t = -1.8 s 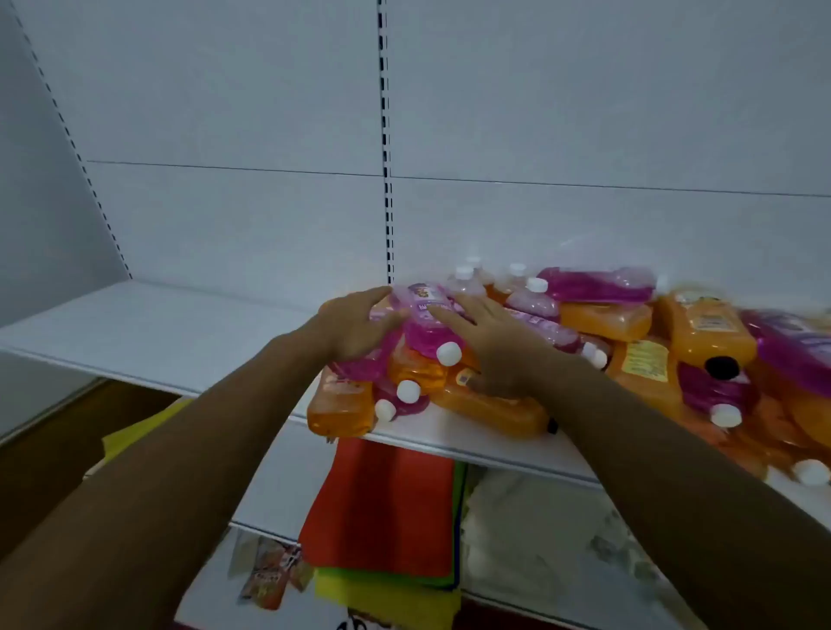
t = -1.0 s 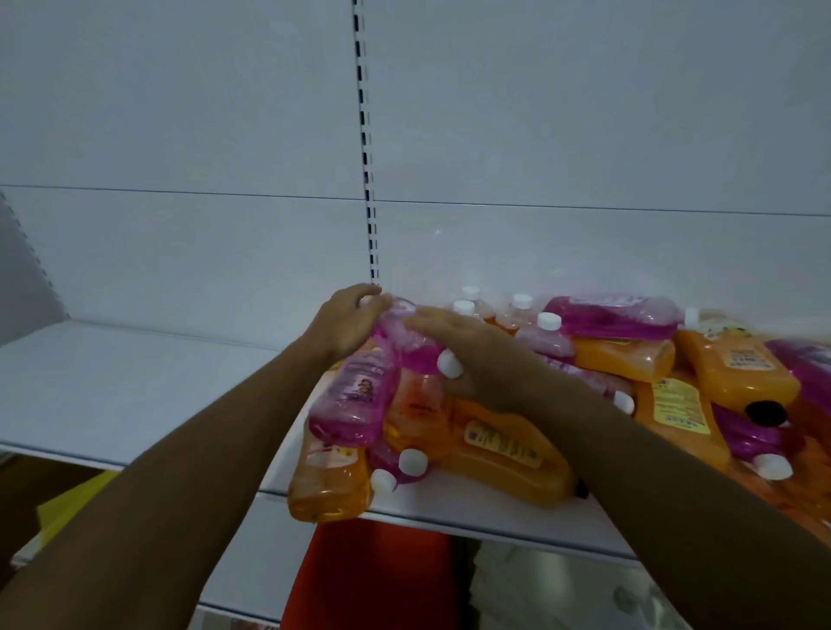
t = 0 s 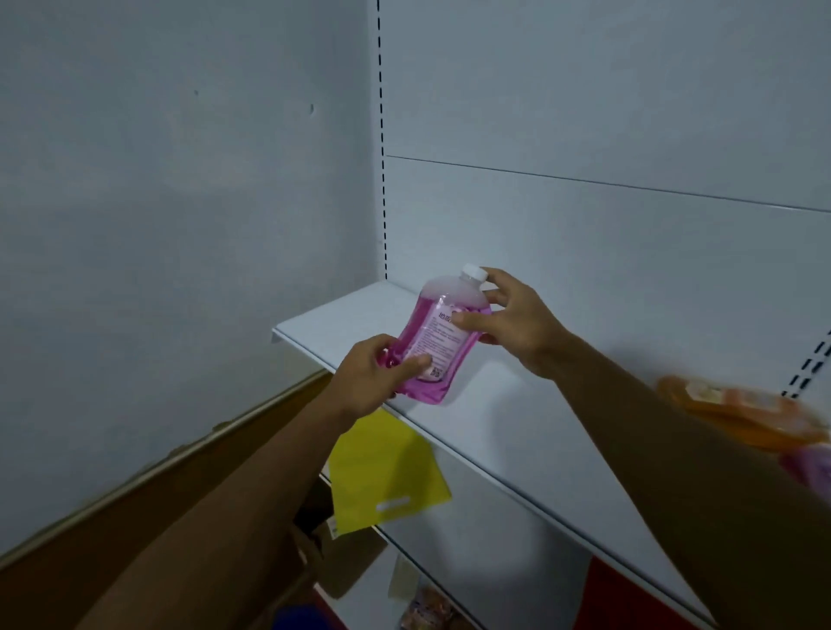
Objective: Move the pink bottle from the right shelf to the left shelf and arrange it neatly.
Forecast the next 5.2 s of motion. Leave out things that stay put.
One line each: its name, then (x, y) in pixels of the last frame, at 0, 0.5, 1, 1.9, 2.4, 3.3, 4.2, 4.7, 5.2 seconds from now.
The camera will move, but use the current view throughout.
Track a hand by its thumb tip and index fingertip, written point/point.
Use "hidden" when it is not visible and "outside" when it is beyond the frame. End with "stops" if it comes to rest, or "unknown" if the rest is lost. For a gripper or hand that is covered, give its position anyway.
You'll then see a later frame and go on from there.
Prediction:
pink bottle with white cap: (438, 338) (407, 289) (388, 263) (399, 251) stops
pink bottle with white cap: (812, 468) (812, 468) (812, 468) (812, 468) (812, 468) (779, 450) (374, 275) (376, 268) (376, 265)
left hand: (429, 354)/(417, 350) (408, 320)/(391, 297) (393, 288)/(379, 275) (481, 322)/(468, 299) (769, 433)/(750, 393) (775, 390)/(739, 381) (375, 266)/(366, 247) (375, 273)/(354, 245) (520, 352)/(510, 330)
right hand: (453, 317)/(462, 278) (408, 273)/(417, 245) (387, 255)/(395, 230) (544, 305)/(570, 286) outside (779, 514)/outside (369, 311)/(376, 288) (371, 302)/(390, 280) (550, 349)/(587, 320)

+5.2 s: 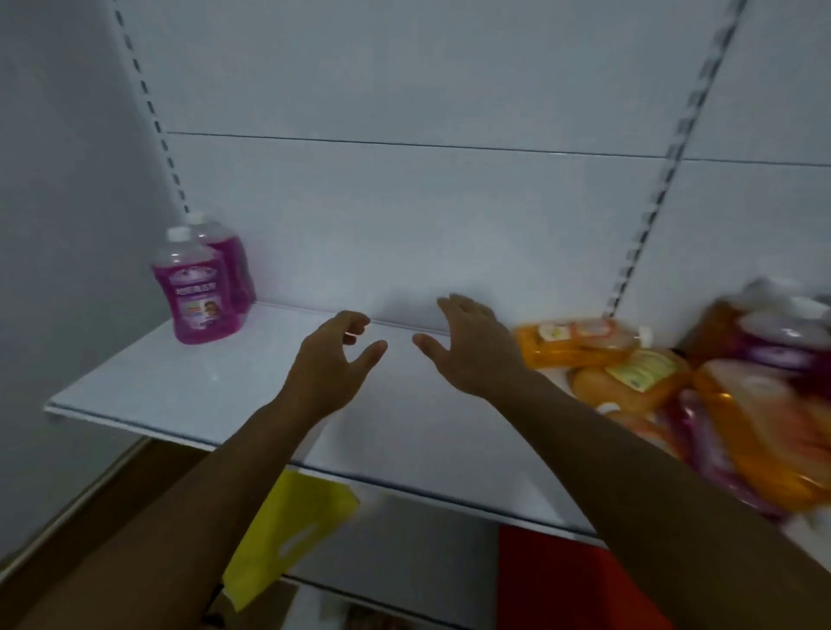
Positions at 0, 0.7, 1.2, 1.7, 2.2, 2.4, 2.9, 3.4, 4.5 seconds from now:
pink bottle with white cap: outside outside outside (807, 346) (280, 321) (167, 315) (128, 323) stops
left hand: (385, 343)/(369, 321) (826, 378)/(813, 328) outside (704, 362)/(684, 305) (275, 373)/(251, 337) (186, 353)/(148, 334) (134, 349)/(112, 337) (187, 363)/(121, 340) (749, 348)/(722, 316)
right hand: (415, 331)/(441, 291) outside outside (773, 368)/(827, 293) (283, 319)/(322, 253) (143, 311)/(175, 241) (86, 303)/(97, 251) (188, 309)/(215, 262) (811, 346)/outside

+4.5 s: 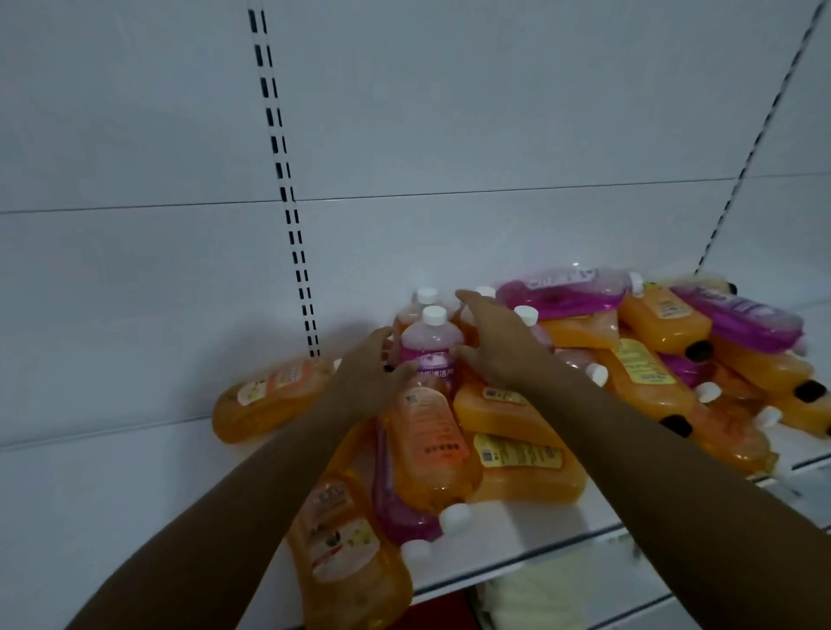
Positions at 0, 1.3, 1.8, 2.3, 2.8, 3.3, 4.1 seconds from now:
orange bottle with white cap: (428, 448) (424, 445) (346, 424) (334, 354) (808, 395) outside outside
left hand: (417, 360)/(400, 332) (364, 382)/(382, 372) (348, 461)/(300, 398) (335, 407)/(304, 363) (793, 436)/(714, 403) outside outside
right hand: (454, 347)/(457, 289) (449, 509)/(423, 415) (362, 449)/(375, 364) (337, 350)/(378, 294) outside outside outside

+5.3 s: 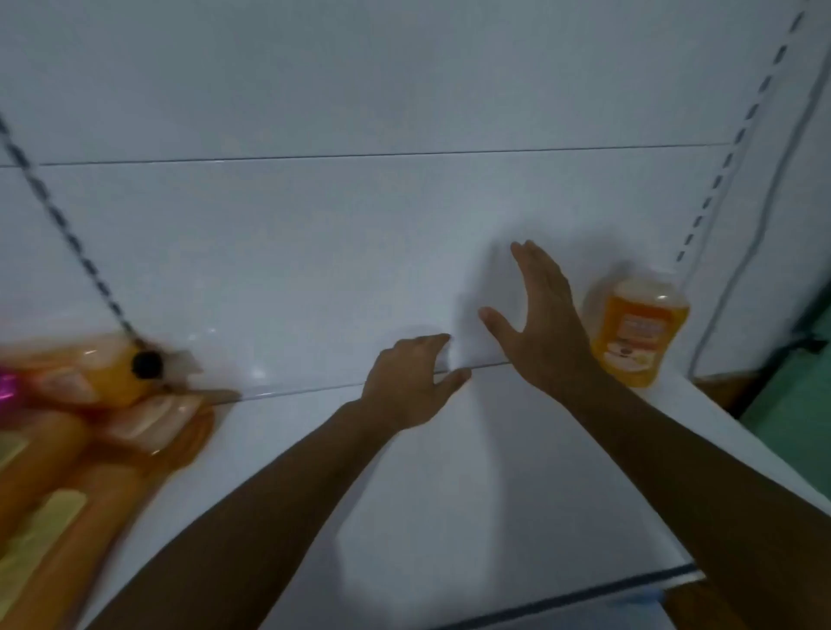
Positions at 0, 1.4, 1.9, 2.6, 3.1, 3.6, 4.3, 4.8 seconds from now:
left hand: (469, 366)/(445, 332) outside outside outside outside outside unknown
right hand: (481, 307)/(516, 243) outside/(31, 411) outside/(21, 387) outside outside outside unknown

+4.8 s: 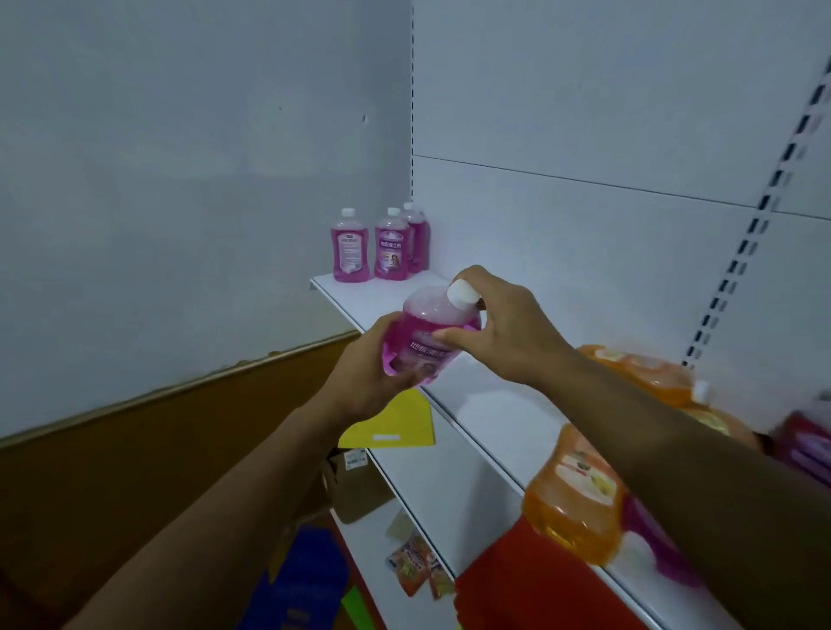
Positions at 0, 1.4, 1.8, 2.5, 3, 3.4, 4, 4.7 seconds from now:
pink bottle with white cap: (428, 331) (382, 259) stops
pink bottle with white cap: outside outside outside outside outside outside (823, 372) (415, 272)
left hand: (426, 374)/(414, 320) (378, 288)/(363, 278) (482, 323)/(476, 312) (816, 464)/(826, 409) outside/(825, 417) (828, 462)/(822, 386) (792, 415)/(803, 377) (412, 301)/(405, 281)
right hand: (436, 333)/(454, 297) (378, 240)/(399, 214) (501, 290)/(530, 266) outside outside outside outside (406, 255)/(428, 226)

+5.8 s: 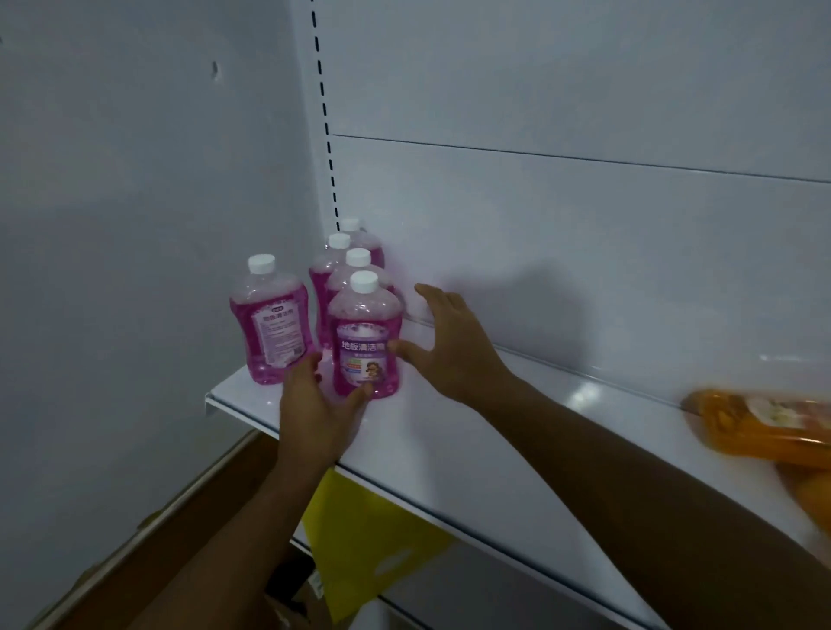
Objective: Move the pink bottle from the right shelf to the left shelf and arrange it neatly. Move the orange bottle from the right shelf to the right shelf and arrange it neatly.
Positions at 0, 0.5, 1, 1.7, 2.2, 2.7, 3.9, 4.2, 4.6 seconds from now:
orange bottle with white cap: (763, 426) (763, 426) (763, 426) (807, 425) outside hidden hidden hidden hidden
left hand: (370, 384)/(331, 354) (647, 471)/(604, 427) outside (777, 445)/(752, 385) outside/(805, 392) unknown
right hand: (386, 338)/(415, 282) (769, 439)/(785, 378) outside outside outside unknown

